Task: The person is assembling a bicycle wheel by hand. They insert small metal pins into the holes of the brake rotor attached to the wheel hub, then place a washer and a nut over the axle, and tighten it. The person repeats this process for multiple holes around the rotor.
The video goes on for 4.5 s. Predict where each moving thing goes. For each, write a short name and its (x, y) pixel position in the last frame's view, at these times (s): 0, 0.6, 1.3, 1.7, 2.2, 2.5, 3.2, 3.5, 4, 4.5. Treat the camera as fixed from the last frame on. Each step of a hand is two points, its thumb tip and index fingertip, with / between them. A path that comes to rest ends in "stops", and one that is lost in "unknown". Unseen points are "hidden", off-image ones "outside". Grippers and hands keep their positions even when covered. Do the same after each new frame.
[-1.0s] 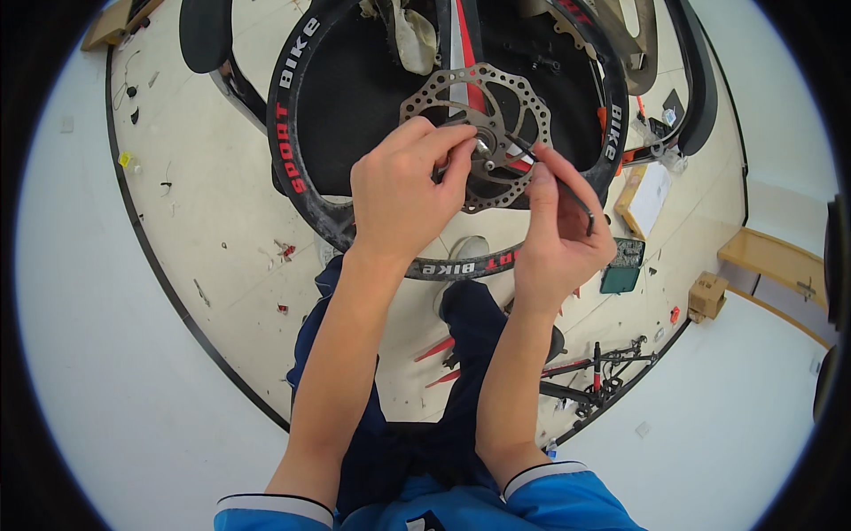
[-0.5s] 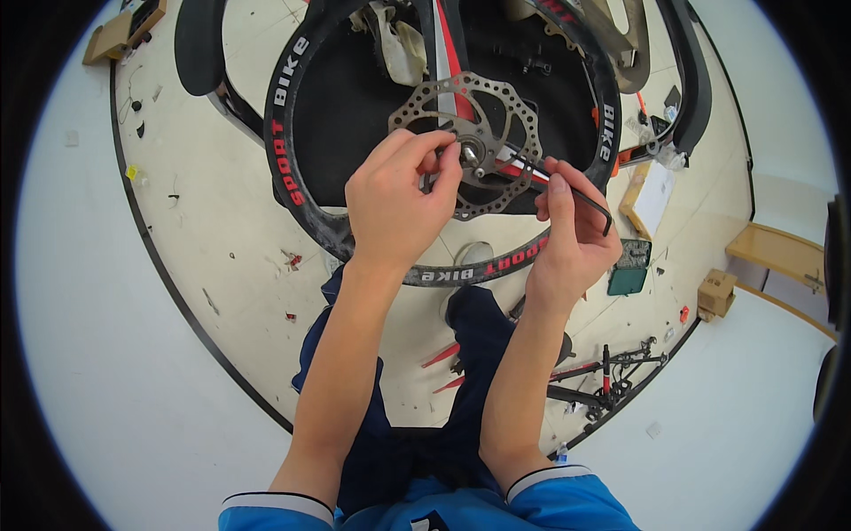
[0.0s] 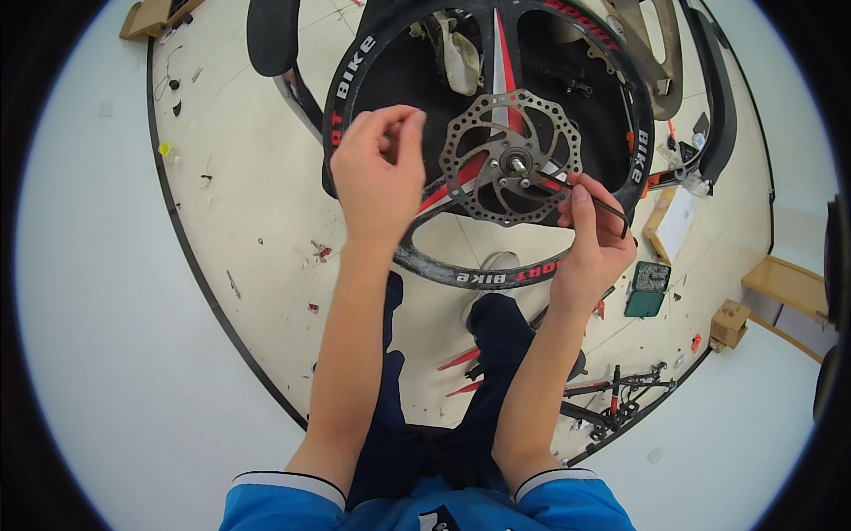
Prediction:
black L-shaped hex key: (589, 198) (596, 198) (558, 175) (555, 174) (563, 179) (575, 184) (577, 195) (588, 210) (555, 207) (554, 207)
small metal rotor bolt: (473, 139) (437, 127) stops
small metal rotor bolt: (493, 165) (493, 165) (494, 162) (493, 162) (493, 160) (477, 150) (443, 132) (428, 125) stops
left hand: (421, 122)/(418, 122) (424, 130)/(422, 122) (491, 167)/(483, 162) (490, 169)/(486, 163) (492, 163)/(481, 164) (418, 131)/(414, 123) (448, 135)/(449, 124) (496, 191)/(497, 179) stops
right hand: (579, 188)/(581, 175) (589, 186)/(592, 169) (519, 187)/(530, 185) (521, 186)/(532, 175) (525, 184)/(532, 178) (541, 177)/(537, 177) (584, 182)/(550, 182) (604, 193)/(569, 191) (547, 198)/(540, 195) (532, 199)/(540, 194)

